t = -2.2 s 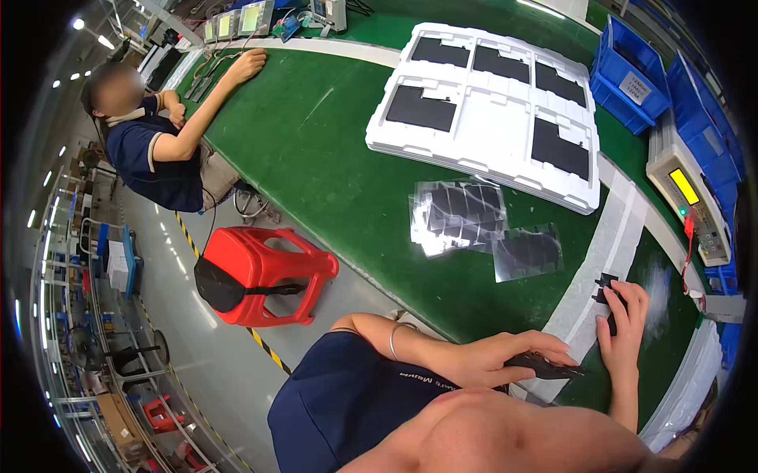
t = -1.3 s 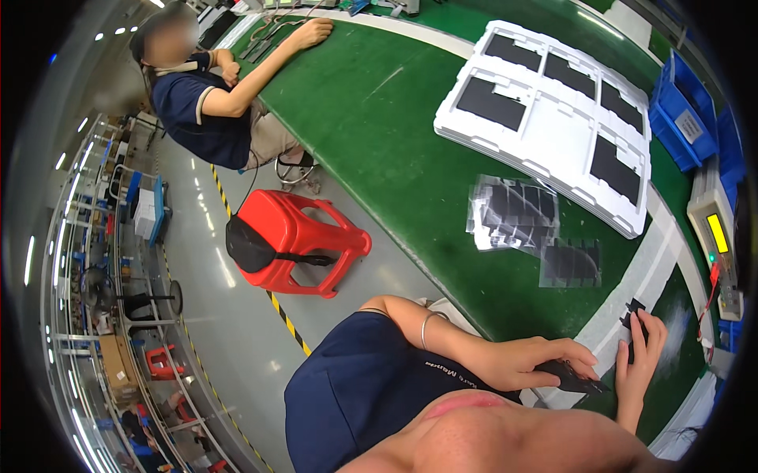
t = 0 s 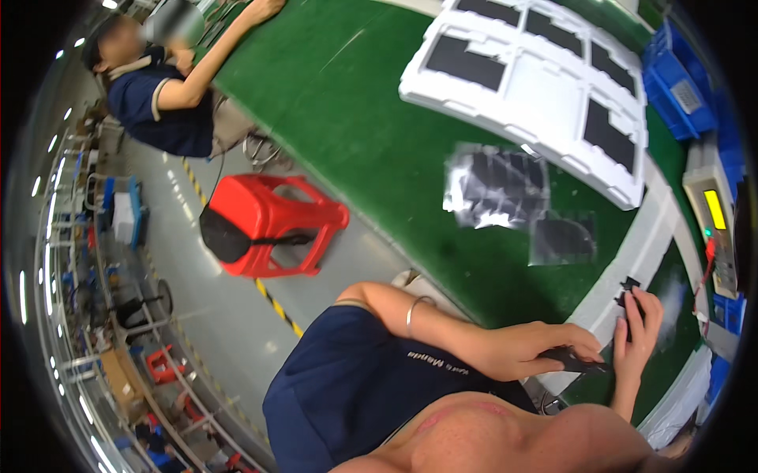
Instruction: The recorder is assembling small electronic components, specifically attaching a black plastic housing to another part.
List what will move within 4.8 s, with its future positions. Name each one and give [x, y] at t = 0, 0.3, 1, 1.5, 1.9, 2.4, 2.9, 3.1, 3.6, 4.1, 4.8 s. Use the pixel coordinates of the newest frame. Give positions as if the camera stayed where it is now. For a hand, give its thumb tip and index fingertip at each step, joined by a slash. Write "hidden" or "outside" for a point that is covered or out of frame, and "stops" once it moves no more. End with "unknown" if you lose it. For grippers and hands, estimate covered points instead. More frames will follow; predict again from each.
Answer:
black L-shaped battery: [571, 359] [569, 363] [558, 356] [568, 353] [568, 352] [598, 375] [592, 342] [596, 338] [599, 347] [604, 392] [589, 369]
left hand: [555, 377]/[595, 352] [554, 375]/[596, 354] [551, 378]/[590, 356] [552, 362]/[588, 332] [545, 356]/[570, 312] [589, 375]/[638, 293] [598, 343]/[615, 336] [597, 342]/[606, 338] [597, 354]/[601, 352] [598, 388]/[594, 388] [583, 378]/[626, 283]
right hand: [625, 323]/[631, 297] [624, 324]/[629, 301] [621, 327]/[626, 306] [621, 319]/[626, 300] [605, 390]/[616, 331] [603, 378]/[602, 375] [594, 352]/[603, 348] [596, 349]/[603, 348] [599, 351]/[604, 348] [601, 379]/[609, 374] [590, 377]/[597, 373]

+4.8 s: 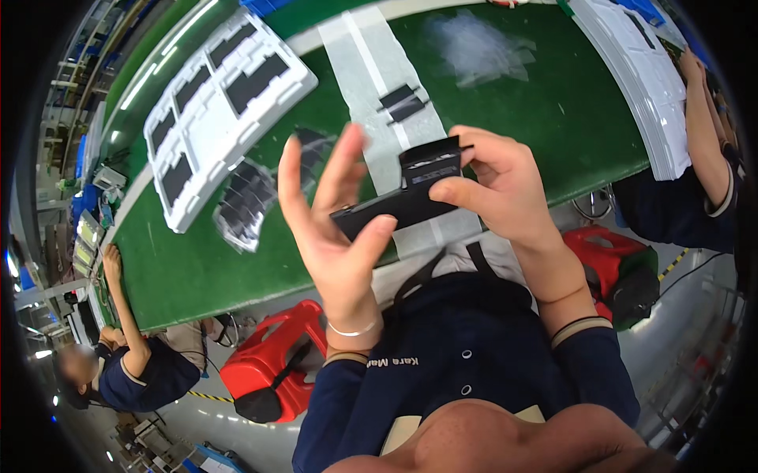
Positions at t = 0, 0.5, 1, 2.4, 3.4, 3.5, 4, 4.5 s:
black L-shaped battery: [403, 199] [409, 216] [386, 218] [340, 218] [335, 223] [336, 222] [355, 220] [298, 241]
left hand: [401, 213]/[295, 139] [385, 238]/[322, 160] [411, 227]/[341, 213] [339, 214]/[350, 195] [313, 232]/[334, 186] [319, 230]/[346, 195] [341, 217]/[339, 190] [289, 241]/[270, 220]
right hand: [427, 196]/[445, 178] [444, 187]/[446, 164] [391, 257]/[398, 147] [399, 236]/[387, 169] [393, 158]/[400, 179] [384, 185]/[399, 182] [373, 188]/[387, 177] [399, 204]/[402, 168]

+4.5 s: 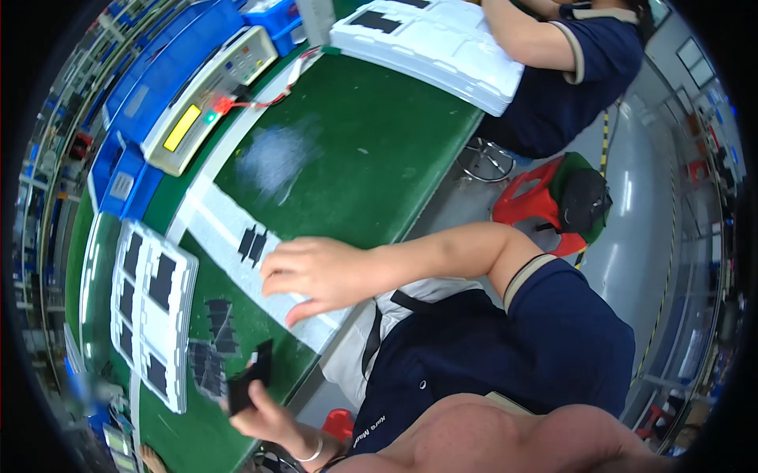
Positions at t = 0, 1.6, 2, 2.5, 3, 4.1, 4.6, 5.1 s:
black L-shaped battery: [250, 378] [157, 337] [155, 328] stops
small black tabbed sticker sheet: [252, 245] [287, 317] [304, 333] [244, 302] [270, 304] [272, 285] [274, 283] [265, 283]
left hand: [247, 381]/[227, 374] [194, 319]/[161, 307] [233, 327]/[210, 289] [249, 304]/[236, 292] [270, 305]/[245, 290] [266, 288]/[239, 261] [260, 286]/[242, 263] [268, 297]/[258, 279]
right hand: [292, 319]/[275, 295] [337, 349]/[306, 333] [324, 351]/[326, 344] [265, 302]/[270, 292] [255, 307]/[252, 282] [222, 112]/[206, 85] [292, 92]/[293, 72] [269, 110]/[281, 103]

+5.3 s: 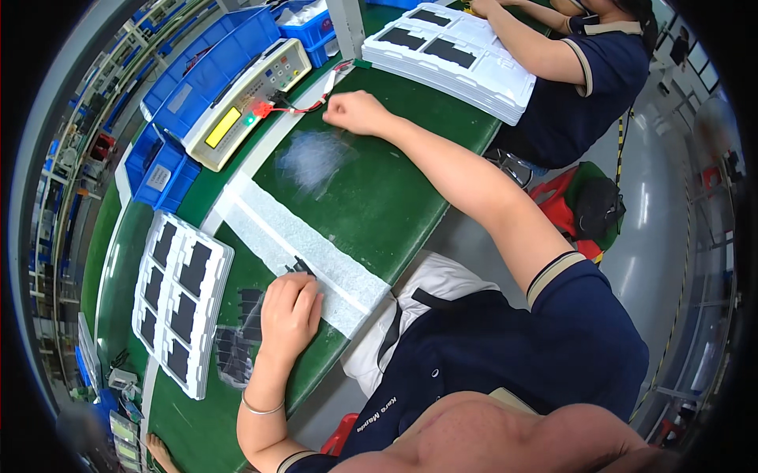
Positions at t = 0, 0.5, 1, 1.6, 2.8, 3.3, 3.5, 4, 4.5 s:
black L-shaped battery: [178, 358] [178, 358] [178, 358] [178, 358] [178, 358] [178, 358] [177, 355] [213, 273] [261, 235]
left hand: [318, 297]/[315, 285] [308, 293]/[304, 291] [313, 296]/[308, 299] [313, 293]/[307, 296] [243, 306]/[240, 301] [166, 355]/[163, 356] [161, 360]/[161, 360] [189, 277]/[179, 274] [258, 248]/[272, 251]
right hand: [324, 120]/[333, 117] [327, 133]/[329, 129] [545, 5]/[539, 18] [390, 99]/[388, 91] [385, 130]/[375, 127] [384, 126]/[379, 125] [382, 128]/[378, 126] [260, 218]/[236, 199] [268, 243]/[272, 234]

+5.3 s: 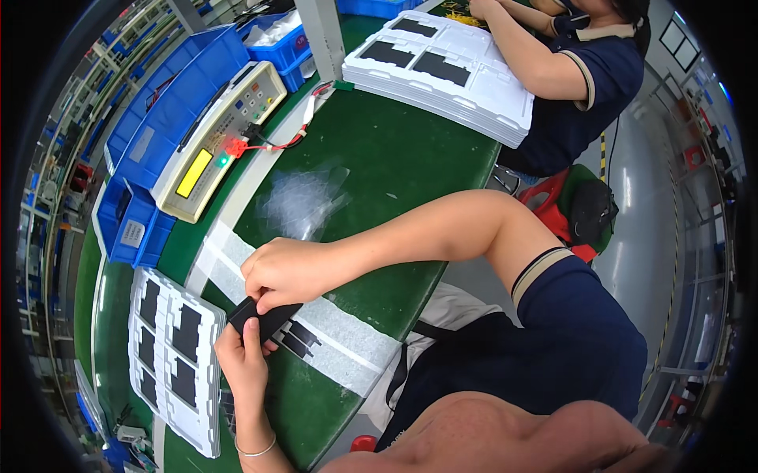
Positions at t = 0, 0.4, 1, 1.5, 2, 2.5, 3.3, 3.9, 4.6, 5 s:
black L-shaped battery: [263, 317] [256, 319] [257, 334] [270, 324] [285, 328] [261, 302] [271, 323] [271, 326] [264, 259] [259, 272]
left hand: [250, 318]/[259, 319] [246, 320]/[256, 323] [243, 328]/[252, 324] [252, 325]/[260, 326] [264, 318]/[283, 322] [247, 308]/[271, 305] [259, 323]/[279, 319] [245, 322]/[266, 317] [174, 378]/[168, 359] [272, 360]/[268, 365]
right hand: [265, 314]/[270, 299] [261, 310]/[263, 296] [258, 330]/[259, 313] [255, 318]/[255, 309] [261, 306]/[283, 298] [231, 240]/[228, 254] [260, 321]/[242, 314] [265, 317]/[227, 303] [257, 250]/[247, 232] [256, 266]/[252, 250]

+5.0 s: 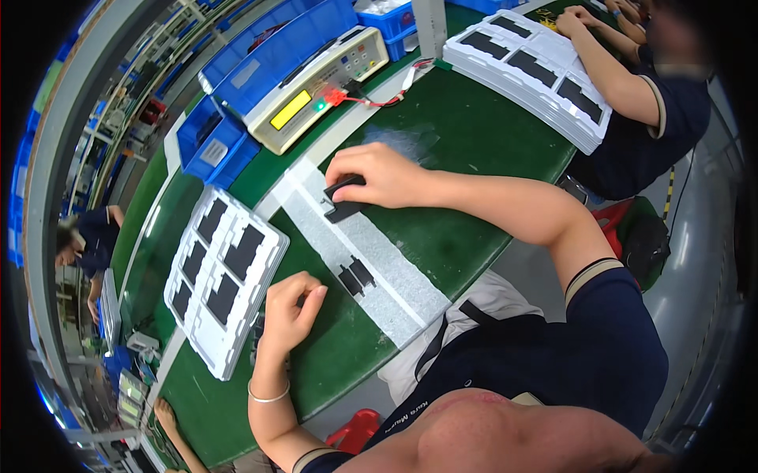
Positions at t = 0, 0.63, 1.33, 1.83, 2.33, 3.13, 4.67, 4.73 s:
black L-shaped battery: [345, 197] [340, 204] [337, 203] [342, 198] [346, 192] [342, 197] [411, 264] [411, 264]
left hand: [323, 291]/[318, 295] [330, 293]/[322, 300] [331, 294]/[325, 299] [333, 304]/[333, 296] [362, 318]/[361, 285] [352, 313]/[357, 291] [366, 311]/[366, 302] [366, 310]/[366, 301]
right hand: [338, 198]/[337, 183] [335, 208]/[335, 193] [337, 208]/[332, 196] [335, 189]/[320, 176] [339, 182]/[324, 167] [339, 193]/[320, 181] [443, 287]/[390, 262] [443, 286]/[390, 261]

